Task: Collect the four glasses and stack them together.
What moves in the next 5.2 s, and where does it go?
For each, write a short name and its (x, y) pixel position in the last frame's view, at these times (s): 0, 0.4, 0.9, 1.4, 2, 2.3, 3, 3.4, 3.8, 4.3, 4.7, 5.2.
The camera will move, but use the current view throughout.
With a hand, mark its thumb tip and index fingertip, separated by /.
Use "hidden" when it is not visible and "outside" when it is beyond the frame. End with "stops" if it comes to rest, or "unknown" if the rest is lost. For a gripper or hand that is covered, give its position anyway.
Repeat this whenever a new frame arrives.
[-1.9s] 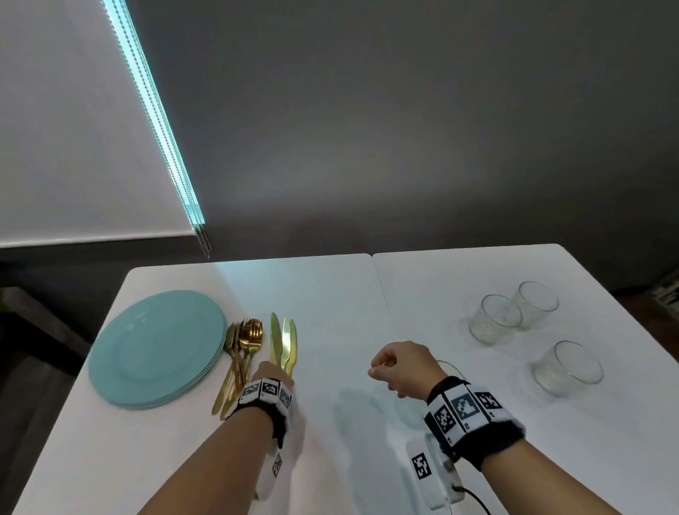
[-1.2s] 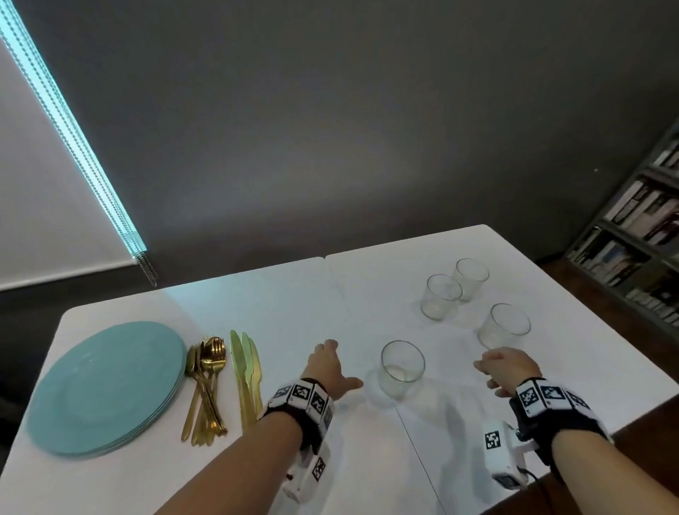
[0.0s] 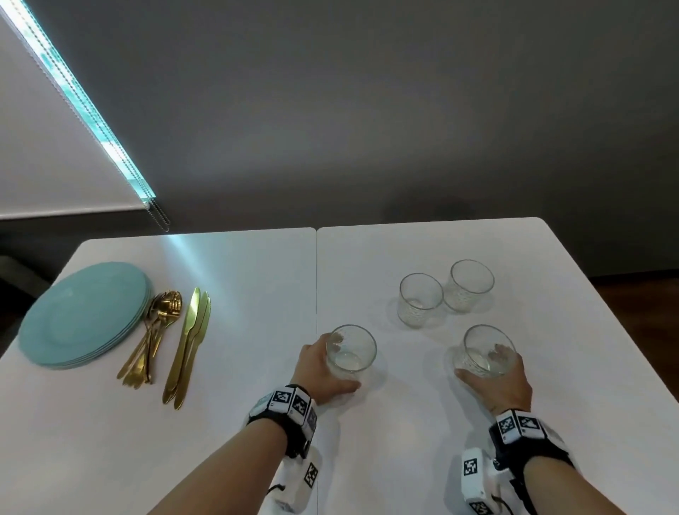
clear drinking glass: (350, 351) (303, 293) (231, 254) (212, 255) (207, 249) stops
clear drinking glass: (486, 353) (407, 335) (283, 265) (250, 253) (243, 244) stops
clear drinking glass: (419, 299) (419, 299) (419, 299) (419, 299) (419, 299) (419, 299) (420, 300) (405, 300) (290, 273) (228, 277) (226, 275) (221, 275)
clear drinking glass: (468, 285) (468, 285) (468, 285) (468, 285) (468, 285) (468, 285) (470, 285) (466, 282) (381, 263) (272, 271) (262, 270) (261, 272)
left hand: (361, 385)/(341, 339) (315, 319)/(293, 290) (241, 273)/(222, 252) (221, 271)/(203, 253) (234, 259)/(184, 236) (293, 258)/(263, 226) (430, 330)/(395, 285) (411, 323)/(390, 287) (304, 293)/(280, 267) (239, 292)/(217, 270) (240, 291)/(217, 272) (235, 289)/(195, 266)
right hand: (455, 372)/(494, 351) (394, 368)/(413, 329) (273, 292)/(297, 266) (238, 277)/(269, 256) (262, 287)/(289, 258) (322, 247)/(336, 228) (471, 313)/(495, 281) (445, 303)/(474, 281) (361, 284)/(389, 263) (259, 294)/(287, 268) (250, 296)/(281, 267) (267, 314)/(301, 274)

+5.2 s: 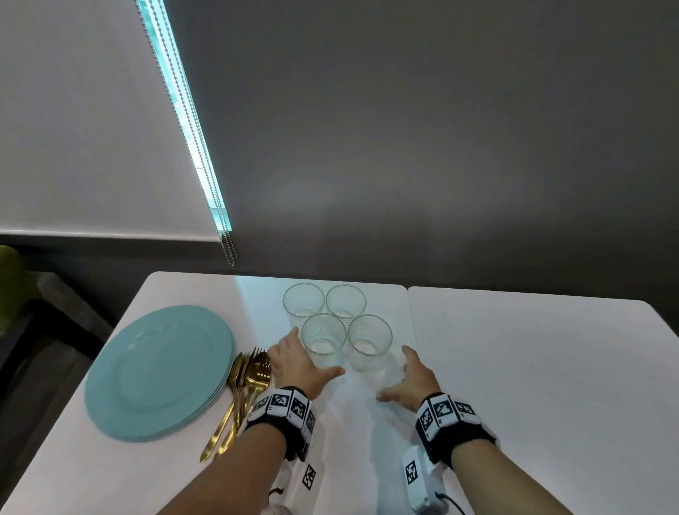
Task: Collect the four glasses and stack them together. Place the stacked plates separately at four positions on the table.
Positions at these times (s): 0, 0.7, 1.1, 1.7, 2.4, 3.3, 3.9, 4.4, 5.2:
teal plate: (159, 372) (159, 372) (159, 372) (167, 363) (129, 353) (462, 344) (592, 373) (647, 388) (639, 357)
teal plate: hidden hidden hidden hidden hidden hidden (568, 393) (588, 388) (573, 371)
left hand: (341, 361)/(291, 326) (363, 424)/(336, 407) (217, 447)/(212, 473) (148, 407)/(143, 418) (65, 385)/(59, 392) (418, 344)/(406, 326) (483, 347)/(473, 354) (493, 341)/(480, 347) (485, 332)/(476, 340)
right hand: (376, 396)/(404, 345) (476, 433)/(475, 407) (377, 453)/(380, 431) (290, 452)/(298, 433) (270, 439)/(278, 421) (523, 377)/(546, 358) outside/(662, 409) outside outside

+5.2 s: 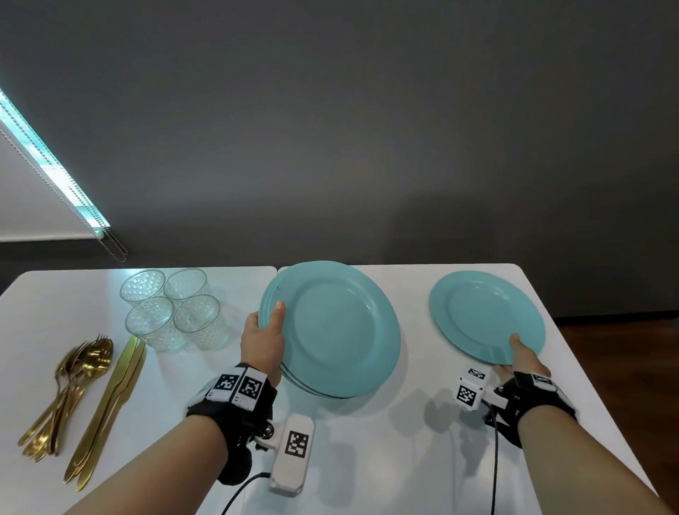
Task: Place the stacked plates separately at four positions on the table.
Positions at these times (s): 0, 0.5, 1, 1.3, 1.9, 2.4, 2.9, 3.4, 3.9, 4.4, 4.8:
teal plate: (331, 328) (344, 329) (344, 330) (346, 326) (359, 321) (371, 315) (333, 324) (326, 318) stops
teal plate: hidden hidden hidden hidden (292, 342) (235, 269) (236, 296) (264, 317) (338, 381) (438, 426) (535, 460)
left hand: (280, 300)/(280, 309) (296, 297)/(295, 308) (298, 299)/(297, 308) (297, 296)/(297, 306) (277, 304)/(279, 315) (166, 264)/(172, 273) (155, 291)/(161, 300) (188, 307)/(185, 316) (240, 361)/(245, 371) (225, 403)/(261, 409) (254, 418)/(268, 425)
right hand: (507, 330)/(521, 353) (490, 333)/(493, 345) (475, 334)/(478, 344) (456, 341)/(460, 351) (399, 321)/(407, 319) (413, 330)/(414, 329) (358, 336)/(362, 337) (360, 341)/(366, 351) (352, 398)/(355, 401) outside outside

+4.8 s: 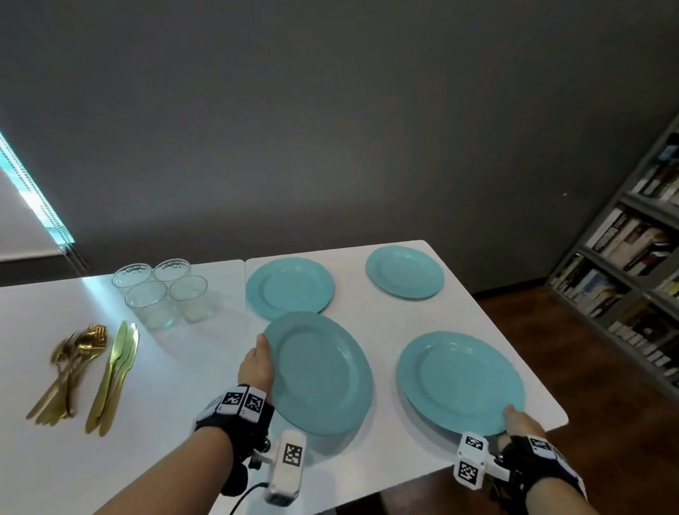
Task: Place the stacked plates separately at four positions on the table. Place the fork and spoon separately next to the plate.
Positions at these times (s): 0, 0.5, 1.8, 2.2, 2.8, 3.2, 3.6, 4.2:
teal plate: (317, 373) (341, 399) (324, 433) (321, 432) stops
bunch of gold forks and spoons: (69, 372) (69, 372) (69, 372) (69, 372) (69, 372) (71, 367) (77, 361) (59, 347)
left hand: (259, 333)/(265, 350) (277, 362)/(282, 377) (261, 407)/(256, 438) (252, 404)/(244, 429) (95, 380)/(77, 390) (83, 375)/(46, 384) (73, 378)/(69, 381) (65, 362)/(66, 361)
right hand: (507, 410)/(502, 422) (498, 399)/(503, 415) (362, 404)/(370, 411) (358, 384)/(368, 371) (229, 349)/(241, 340) (173, 350)/(187, 344) (165, 355)/(179, 350) (187, 365)/(199, 361)

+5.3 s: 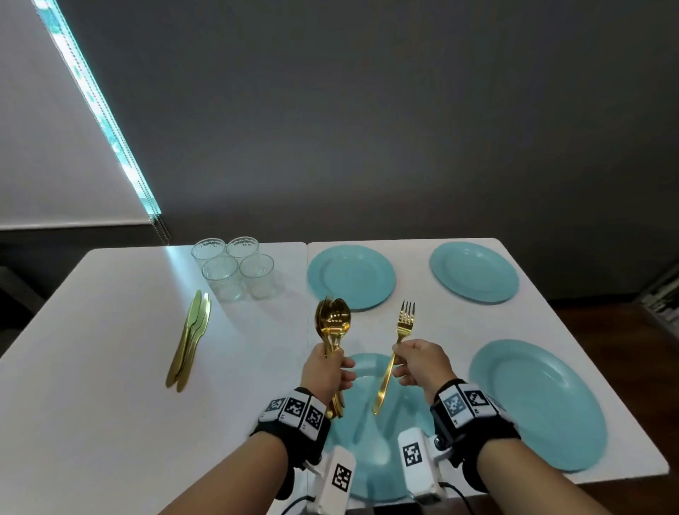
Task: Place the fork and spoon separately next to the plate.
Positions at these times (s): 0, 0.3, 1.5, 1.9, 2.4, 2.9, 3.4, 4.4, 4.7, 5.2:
bunch of gold forks and spoons: (332, 348) (291, 350) (233, 369) (243, 370) (288, 372) (363, 369) (374, 370) (376, 369) (385, 368) (434, 345)
gold fork: (395, 355) (359, 377) (297, 415) (298, 412) stops
gold spoon: hidden hidden hidden hidden (309, 359) (442, 380) (443, 409) (442, 380) (441, 372) (441, 372)
gold spoon: hidden hidden hidden hidden hidden hidden hidden hidden (412, 410) (475, 349)
left hand: (339, 349)/(343, 352) (297, 357)/(300, 359) (236, 374)/(240, 374) (250, 369)/(256, 371) (295, 380)/(300, 378) (361, 382)/(373, 375) (377, 381)/(381, 373) (386, 372)/(400, 372) (398, 379)/(409, 383) (438, 355)/(441, 351)
right hand: (395, 347)/(394, 353) (359, 376)/(359, 377) (309, 421)/(305, 428) (264, 373)/(269, 390) (301, 372)/(301, 385) (445, 373)/(444, 389) (455, 410)/(453, 417) (388, 364)/(388, 371) (392, 371)/(400, 382) (465, 346)/(465, 350)

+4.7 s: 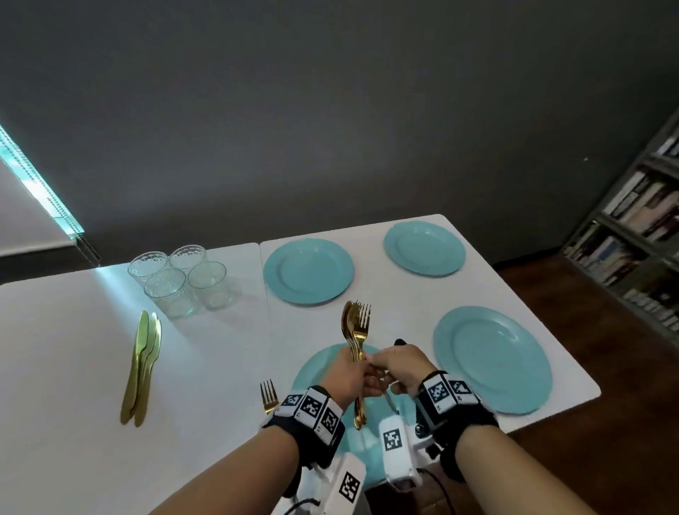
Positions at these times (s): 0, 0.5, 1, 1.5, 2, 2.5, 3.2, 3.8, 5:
bunch of gold forks and spoons: (355, 356) (397, 324) (430, 313) (438, 316) (426, 330) (431, 337) (354, 338) (348, 345) (341, 348)
gold spoon: (386, 391) (434, 322) (546, 326) (532, 334) (531, 326) (536, 337) stops
gold fork: hidden hidden hidden hidden (437, 332) (447, 345) (428, 368) (429, 362) hidden
left hand: (369, 363)/(380, 366) (403, 333)/(405, 329) (433, 318)/(439, 320) (441, 316)/(448, 318) (429, 329)/(437, 331) (446, 340)/(458, 342) (361, 339)/(365, 340) (355, 346)/(361, 346) (355, 351)/(361, 358)
right hand: (362, 357)/(371, 366) (425, 320)/(426, 324) (539, 324)/(544, 329) (532, 337)/(540, 341) (527, 318)/(529, 324) (439, 334)/(451, 343) (430, 367)/(438, 369) (436, 360)/(435, 363) (382, 337)/(369, 332)

